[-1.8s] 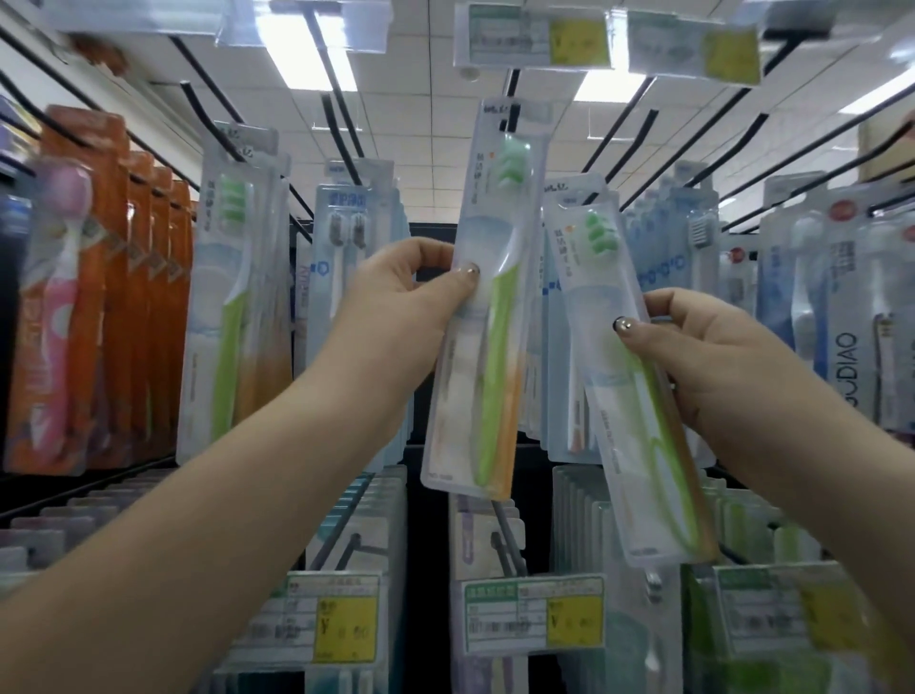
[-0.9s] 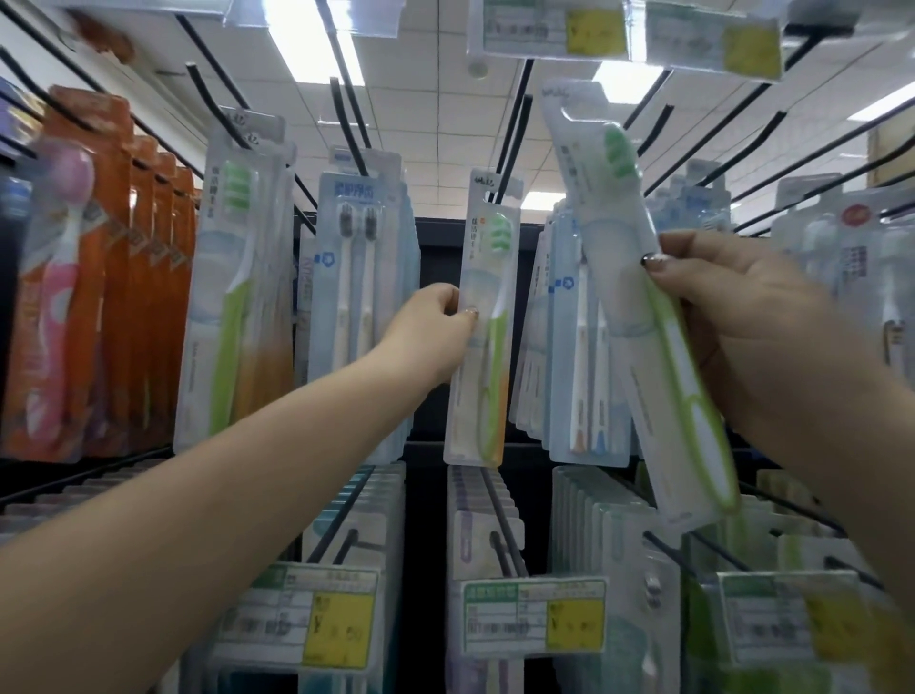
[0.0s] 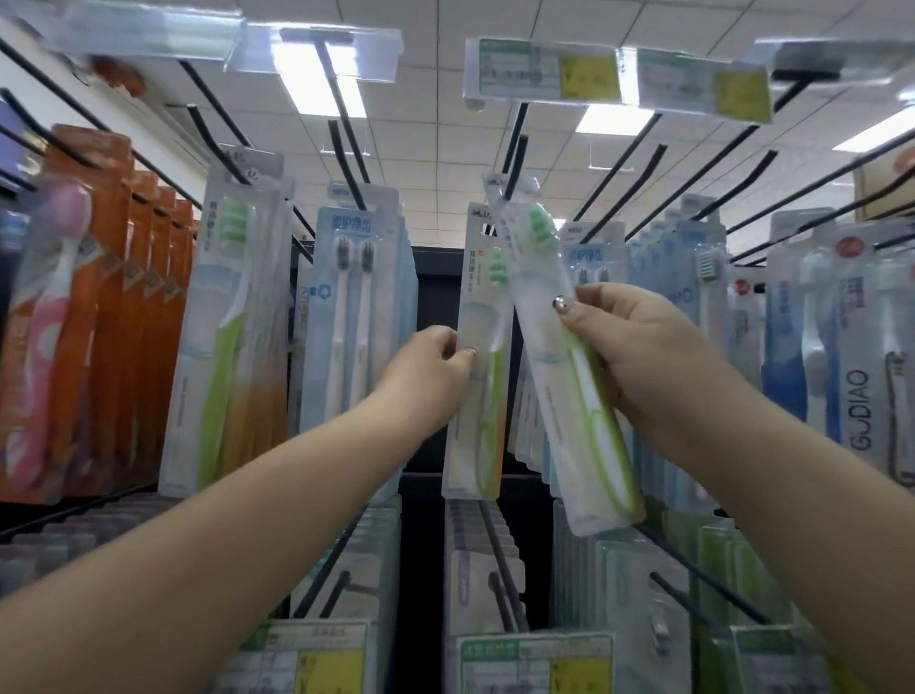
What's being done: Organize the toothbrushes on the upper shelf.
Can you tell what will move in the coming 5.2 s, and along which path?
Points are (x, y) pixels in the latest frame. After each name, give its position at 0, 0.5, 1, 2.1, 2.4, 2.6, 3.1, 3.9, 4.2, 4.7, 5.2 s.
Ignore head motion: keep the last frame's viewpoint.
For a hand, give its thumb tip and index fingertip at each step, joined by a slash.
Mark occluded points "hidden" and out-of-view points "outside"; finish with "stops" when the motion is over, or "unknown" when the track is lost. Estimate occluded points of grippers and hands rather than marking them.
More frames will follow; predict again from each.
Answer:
green toothbrush pack: (480, 355) (468, 278) stops
green toothbrush pack: (562, 358) (499, 291) stops
light blue twin toothbrush pack: (593, 272) (593, 272) (585, 356) (719, 355) (755, 361) (732, 345) (598, 423) (333, 343) (336, 334) (356, 359) (362, 350)
left hand: (471, 341)/(479, 360) (446, 325)/(438, 360) (572, 403)/(576, 378) (664, 290)/(661, 297) (693, 280)/(693, 279) (694, 290)/(692, 282) (574, 386)/(570, 386) (308, 322)/(319, 301) (312, 308)/(319, 289) (335, 335)/(337, 321) (343, 357)/(335, 333)
right hand: (547, 296)/(532, 305) (598, 334)/(618, 333) (595, 383)/(613, 334) (705, 316)/(698, 306) (749, 325)/(731, 261) (746, 315)/(749, 266) unknown

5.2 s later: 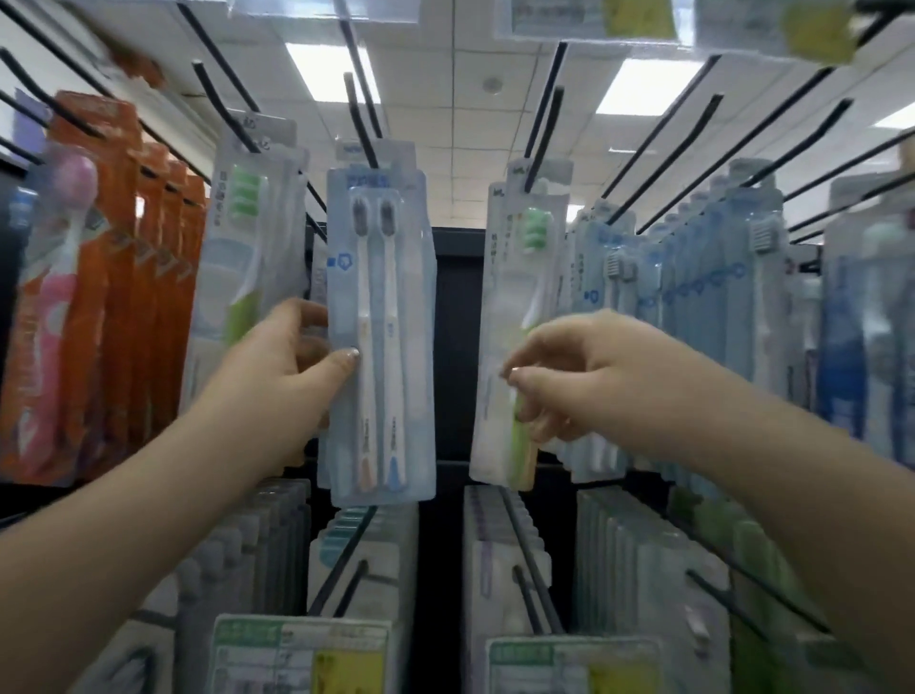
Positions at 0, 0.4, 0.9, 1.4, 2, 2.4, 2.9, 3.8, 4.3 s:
light blue twin toothbrush pack: (380, 329) (358, 328) stops
bunch of light blue twin toothbrush packs: (603, 308) (603, 308) (623, 343) (642, 338) (710, 337) (697, 350) (692, 344) (688, 344) (696, 345)
left hand: (360, 338)/(352, 312) (366, 353)/(307, 248) (539, 413)/(558, 301) (600, 397)/(608, 294) (697, 390)/(653, 337) (635, 416)/(637, 383) (636, 412)/(638, 379) (639, 404)/(639, 378) (645, 408)/(638, 381)
right hand: (499, 368)/(493, 377) (585, 342)/(646, 253) (570, 339)/(657, 241) (578, 313)/(677, 246) (616, 275)/(695, 220) (656, 288)/(709, 214) (665, 286)/(703, 223) (669, 287)/(699, 235) (668, 291)/(696, 239)

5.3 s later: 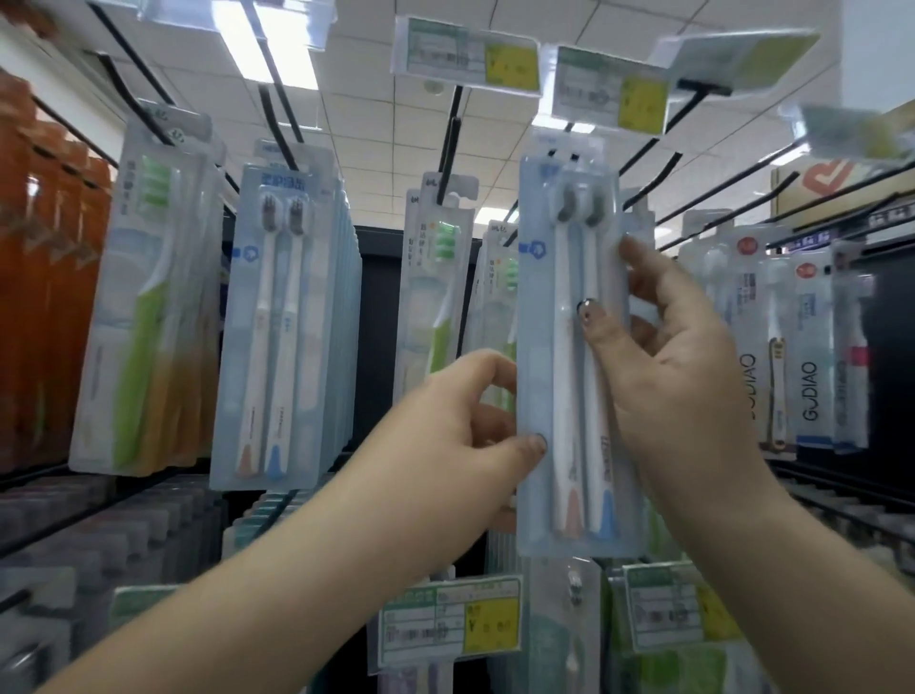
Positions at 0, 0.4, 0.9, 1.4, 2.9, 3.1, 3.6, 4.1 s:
green toothbrush pack: (433, 308) (433, 308) (433, 308) (433, 308) (433, 308) (433, 308) (434, 324) (448, 280)
bunch of light blue twin toothbrush packs: (579, 346) (422, 399) (315, 308) (322, 308) (288, 316) (268, 310) stops
left hand: (551, 427)/(560, 397) (411, 418)/(431, 423) (292, 317)/(312, 321) (294, 312)/(321, 318) (263, 347)/(232, 304) (325, 332)/(318, 287) (423, 301)/(418, 285) (437, 247)/(451, 258)
right hand: (580, 292)/(612, 224) (424, 335)/(456, 246) (310, 234)/(351, 173) (316, 218)/(363, 144) (393, 324)/(410, 267) (446, 316)/(475, 265) (440, 305)/(450, 304) (457, 268)/(442, 275)

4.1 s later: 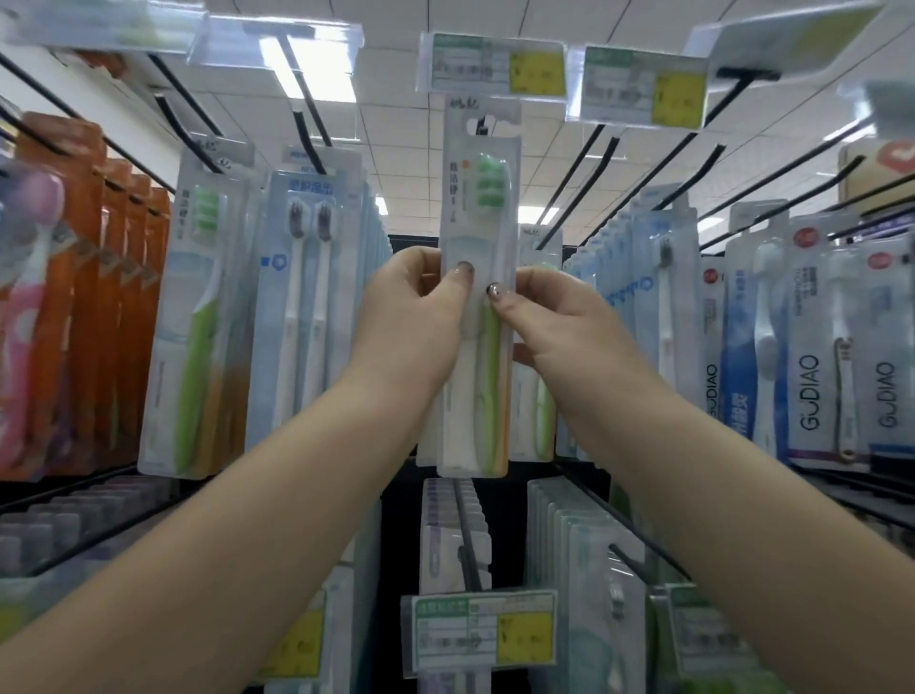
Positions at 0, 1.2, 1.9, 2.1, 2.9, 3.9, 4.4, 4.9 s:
green toothbrush pack: (427, 429) (427, 429) (427, 429) (427, 429) (463, 309) (547, 331) (560, 340) (573, 308)
green toothbrush pack: (478, 289) (627, 327) (557, 338) (556, 330) (575, 426) stops
left hand: (466, 256)/(480, 267) (609, 246)/(614, 262) (517, 301)/(504, 260) (495, 302)/(441, 245) (503, 290)/(445, 251) (628, 299)/(567, 241) (621, 321)/(577, 266) (630, 275)/(571, 229)
right hand: (486, 277)/(471, 284) (630, 265)/(592, 279) (567, 314)/(564, 319) (564, 322)/(574, 307) (561, 344)/(605, 297) (555, 344)/(586, 298) (561, 337)/(605, 291) (575, 344)/(617, 285)

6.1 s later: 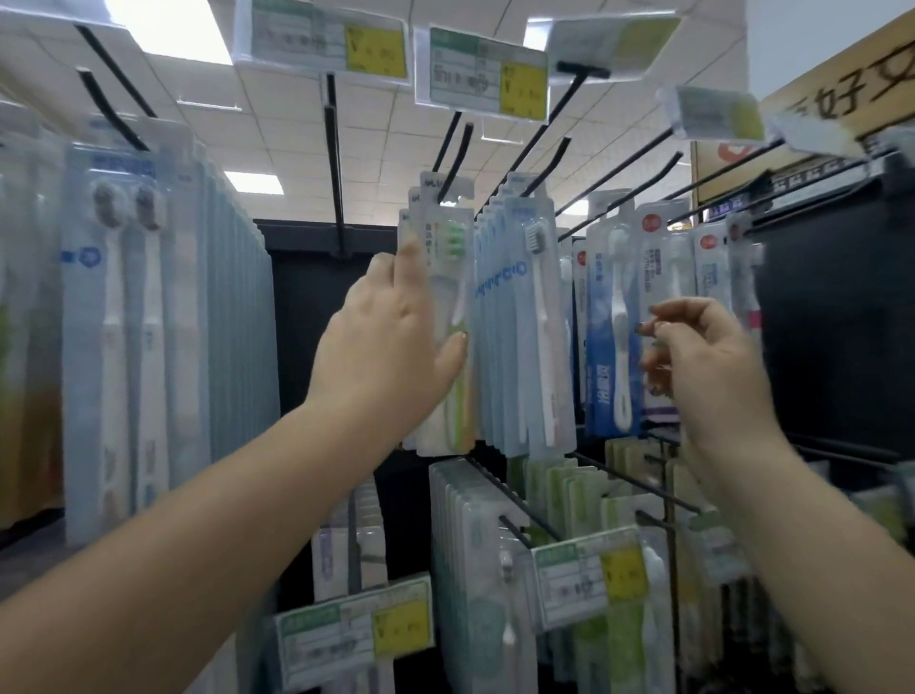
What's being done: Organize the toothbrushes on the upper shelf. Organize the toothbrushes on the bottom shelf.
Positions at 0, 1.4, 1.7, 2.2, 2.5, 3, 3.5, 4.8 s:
green toothbrush pack: (446, 315) (478, 323) stops
dark blue pack with white toothbrush: (612, 315) (633, 315) (631, 311) (675, 319) stops
left hand: (470, 318)/(422, 222) (620, 378)/(604, 335) (625, 381)/(602, 333) (570, 330)/(498, 246) (521, 333)/(450, 295) (565, 335)/(497, 253) (642, 330)/(631, 252) (713, 343)/(703, 302)
right hand: (659, 320)/(648, 309) (626, 371)/(617, 305) (614, 367)/(602, 318) (632, 347)/(631, 289) (649, 353)/(644, 294) (683, 350)/(669, 321) (672, 343)/(650, 329) (748, 359)/(725, 347)

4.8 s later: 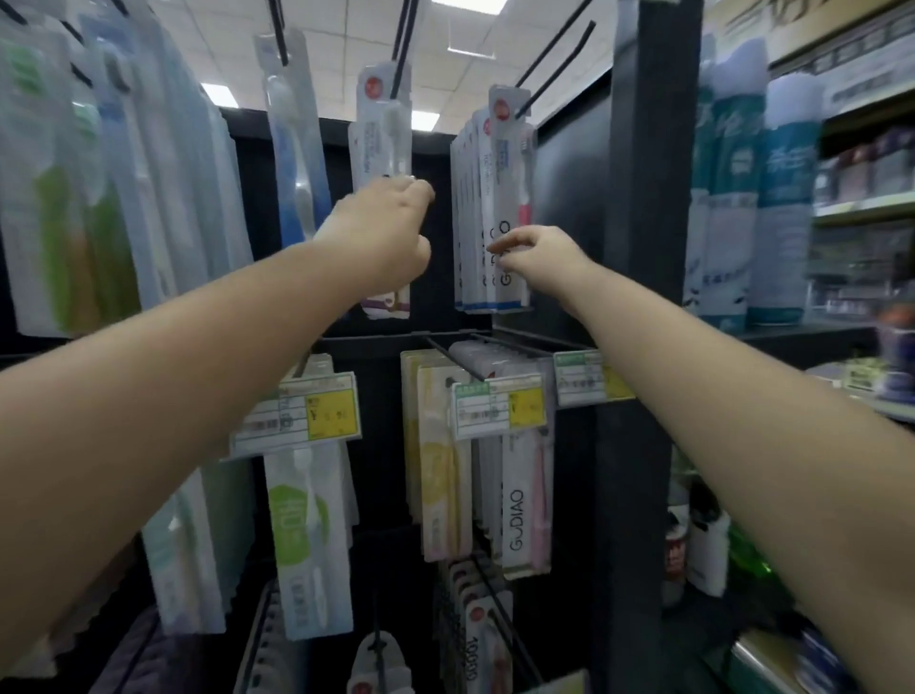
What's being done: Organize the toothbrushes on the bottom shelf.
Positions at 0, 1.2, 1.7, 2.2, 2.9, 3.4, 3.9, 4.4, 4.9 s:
left hand: (416, 230)/(425, 186) (433, 358)/(458, 266) (362, 685)/(389, 562) outside outside outside outside outside outside
right hand: (500, 259)/(486, 248) (475, 290)/(479, 234) (406, 647)/(396, 553) outside outside outside/(405, 692) outside outside outside

